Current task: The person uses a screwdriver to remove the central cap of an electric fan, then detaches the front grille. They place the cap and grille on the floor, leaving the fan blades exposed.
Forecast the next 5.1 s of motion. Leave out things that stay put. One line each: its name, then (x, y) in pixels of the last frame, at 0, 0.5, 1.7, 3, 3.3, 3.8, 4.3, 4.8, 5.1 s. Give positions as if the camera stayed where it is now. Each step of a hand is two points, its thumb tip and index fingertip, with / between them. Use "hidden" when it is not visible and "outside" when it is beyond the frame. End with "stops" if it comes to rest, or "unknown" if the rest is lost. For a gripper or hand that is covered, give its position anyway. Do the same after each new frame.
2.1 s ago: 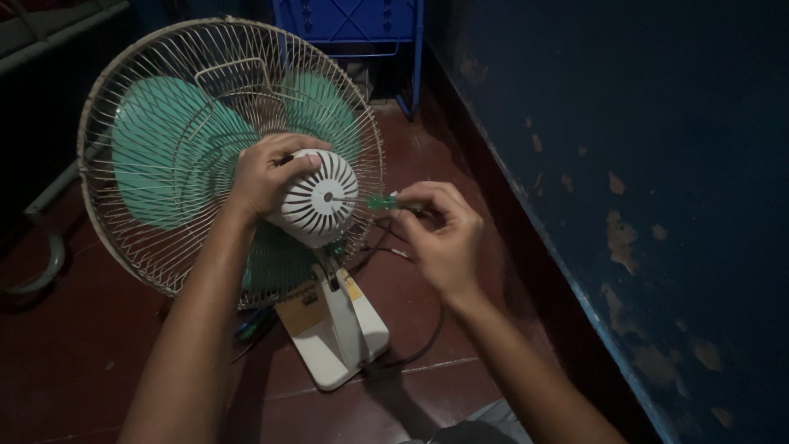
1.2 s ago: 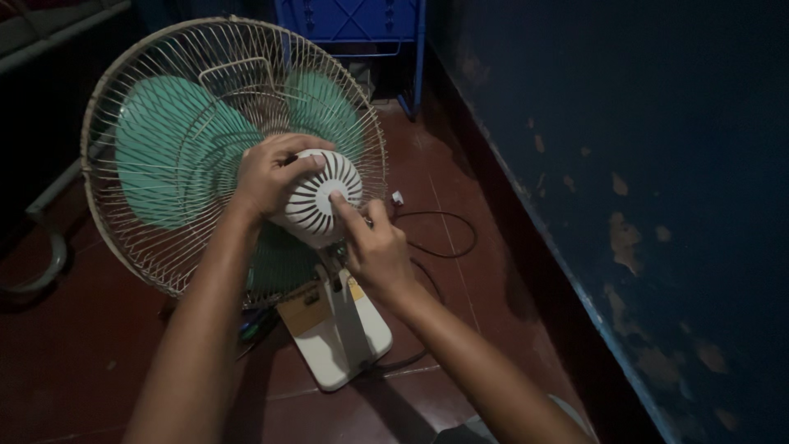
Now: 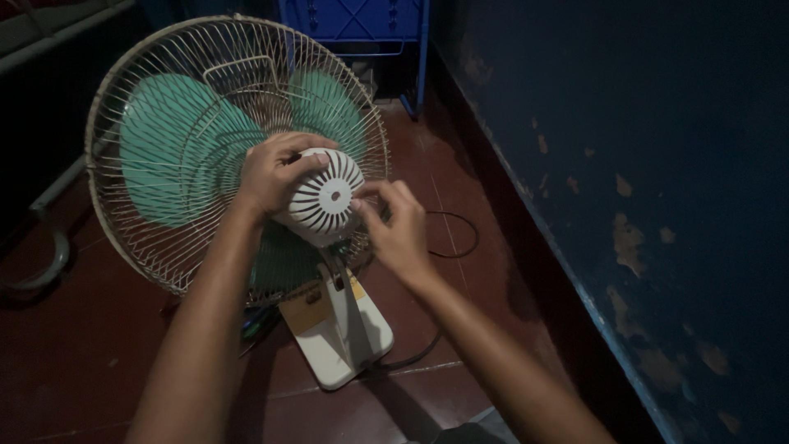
white vented motor cover: (322, 194) (322, 194) (314, 192) (382, 273) (383, 318) (339, 364) (171, 395) (75, 416) (30, 438)
small dark fan knob: hidden hidden hidden hidden hidden (351, 368) (228, 383) (115, 397) (131, 394)
left hand: (323, 160)/(328, 148) (326, 162)/(330, 149) (270, 239)/(297, 223) (344, 304)/(347, 273) (343, 323)/(351, 291) (298, 353)/(316, 316) (131, 382)/(142, 345) (13, 422)/(29, 378) outside
right hand: (353, 202)/(357, 193) (331, 197)/(364, 173) (317, 245)/(376, 158) (440, 291)/(429, 282) (455, 286)/(446, 281) (374, 301)/(359, 306) (155, 406)/(162, 392) (108, 407)/(98, 406) (118, 408)/(109, 409)

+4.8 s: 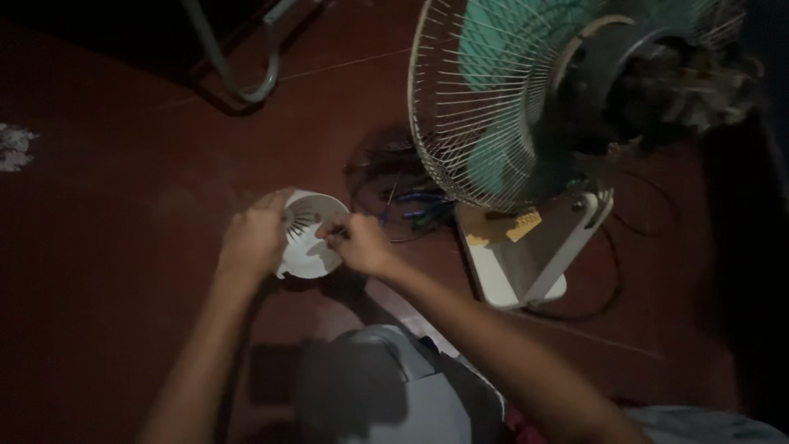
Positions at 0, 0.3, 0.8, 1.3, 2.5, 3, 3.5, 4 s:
electric table fan with green blades: (561, 105) (561, 105) (561, 105) (561, 105) (539, 126) (556, 94) (546, 90) (567, 111)
white vented motor cover: (308, 234) (264, 232) (250, 220) (246, 220) (275, 246) stops
small green-handled screwdriver: hidden hidden hidden hidden (565, 360) (710, 312) outside outside
small dark fan knob: (335, 233) (341, 236) (344, 231) (386, 225) hidden hidden hidden hidden
left hand: (274, 218)/(289, 186) (238, 223)/(246, 194) (249, 229)/(243, 188) (309, 223)/(280, 167) (586, 220)/(548, 208) (596, 196)/(566, 206) (591, 195)/(558, 206) (595, 225)/(560, 235)
right hand: (329, 239)/(322, 235) (330, 243)/(323, 240) (336, 238)/(329, 235) (374, 230)/(367, 224) (549, 364)/(544, 355) (646, 298)/(640, 296) (771, 262)/(760, 259) (733, 237)/(726, 248)

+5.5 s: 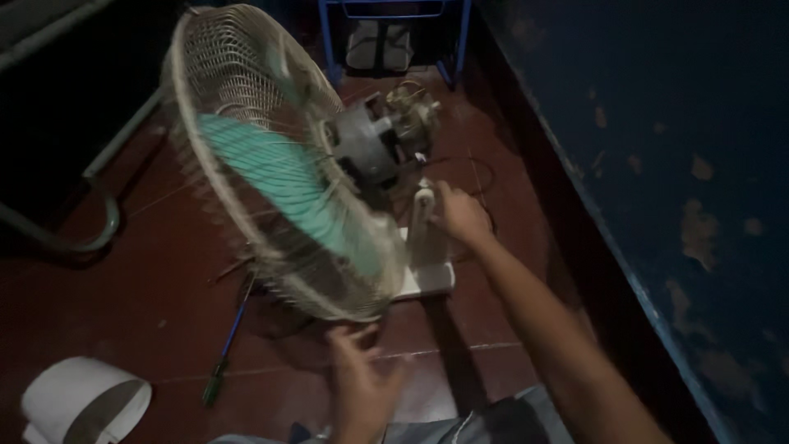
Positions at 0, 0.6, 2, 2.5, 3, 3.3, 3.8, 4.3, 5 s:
electric table fan with green blades: (314, 173) (355, 146) (384, 155) (403, 146) (407, 147) (399, 154) (394, 152) stops
left hand: (410, 353)/(350, 322) (528, 313)/(483, 244) (224, 136)/(202, 122) (277, 117)/(258, 87) (415, 55)/(381, 47) (349, 20)/(345, 36) (346, 56)/(338, 50) (224, 109)/(240, 113) (225, 121)/(238, 123)
right hand: (429, 218)/(438, 186) (408, 216)/(458, 135) (552, 158)/(549, 135) (568, 139)/(564, 133) (471, 96)/(488, 80) (440, 92)/(469, 72) (522, 91)/(534, 85) (576, 125)/(559, 149) (567, 127)/(560, 148)

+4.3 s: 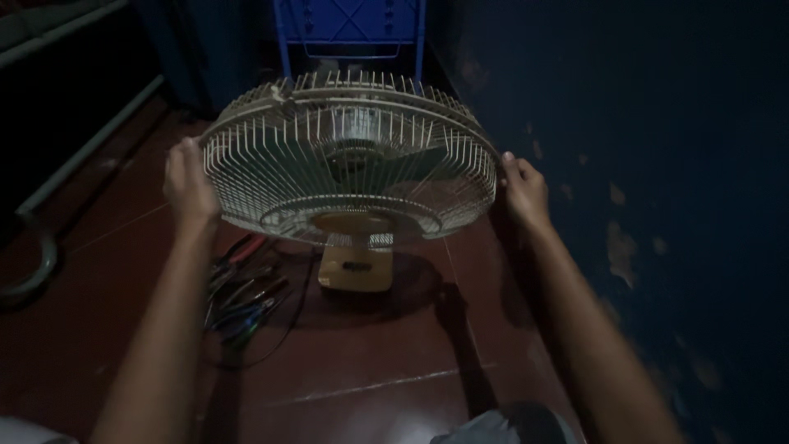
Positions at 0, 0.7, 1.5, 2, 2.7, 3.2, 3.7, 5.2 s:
left hand: (186, 141)/(202, 146) (187, 154)/(199, 157) (199, 177)/(190, 189) (208, 179)/(184, 195) (203, 181)/(189, 185) (216, 113)/(211, 105) (452, 191)/(453, 103) (406, 206)/(404, 123)
right hand: (509, 155)/(499, 177) (502, 157)/(498, 175) (508, 154)/(501, 175) (508, 157)/(501, 174) (504, 153)/(495, 170) (503, 147)/(495, 163) (497, 143)/(486, 164) (467, 184)/(478, 202)

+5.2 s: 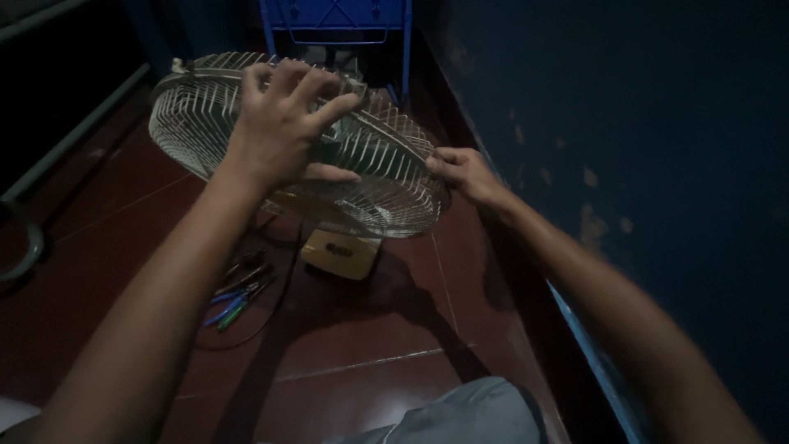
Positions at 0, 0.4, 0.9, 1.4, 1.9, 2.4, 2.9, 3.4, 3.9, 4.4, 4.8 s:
electric table fan with green blades: (308, 154) (311, 152) (301, 155) (303, 157) (306, 158) (306, 159) (310, 158) (297, 154) (281, 156) stops
left hand: (357, 183)/(350, 99) (354, 188)/(347, 104) (349, 194)/(341, 109) (351, 194)/(346, 108) (353, 193)/(349, 109) (352, 199)/(348, 112) (342, 200)/(340, 116) (306, 202)/(309, 115) (324, 155)/(219, 83) (320, 161)/(239, 91) (327, 152)/(238, 99)
right hand: (425, 161)/(438, 180) (428, 173)/(438, 179) (432, 179)/(439, 192) (430, 182)/(462, 194) (431, 182)/(463, 194) (435, 186)/(448, 195) (426, 191)/(451, 203) (397, 201)/(404, 210) (386, 214)/(368, 196) (366, 218)/(381, 214) (355, 201)/(374, 207)

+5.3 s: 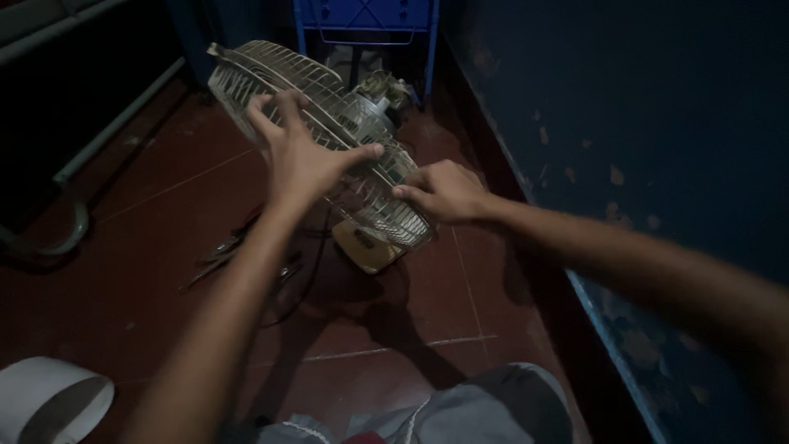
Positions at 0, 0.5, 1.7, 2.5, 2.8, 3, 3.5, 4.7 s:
small green-handled screwdriver: hidden hidden (450, 166) (441, 191) (416, 203) (459, 181) (435, 194) (398, 198)
left hand: (376, 151)/(295, 96) (376, 159)/(309, 119) (363, 166)/(299, 120) (361, 170)/(300, 122) (362, 165)/(297, 121) (358, 168)/(298, 125) stops
right hand: (393, 196)/(406, 202) (394, 200)/(407, 203) (455, 139)/(434, 165) (447, 194)/(456, 189) (435, 190)/(443, 204) (456, 176)/(471, 184) (443, 191)/(452, 197) (393, 208)/(399, 211)

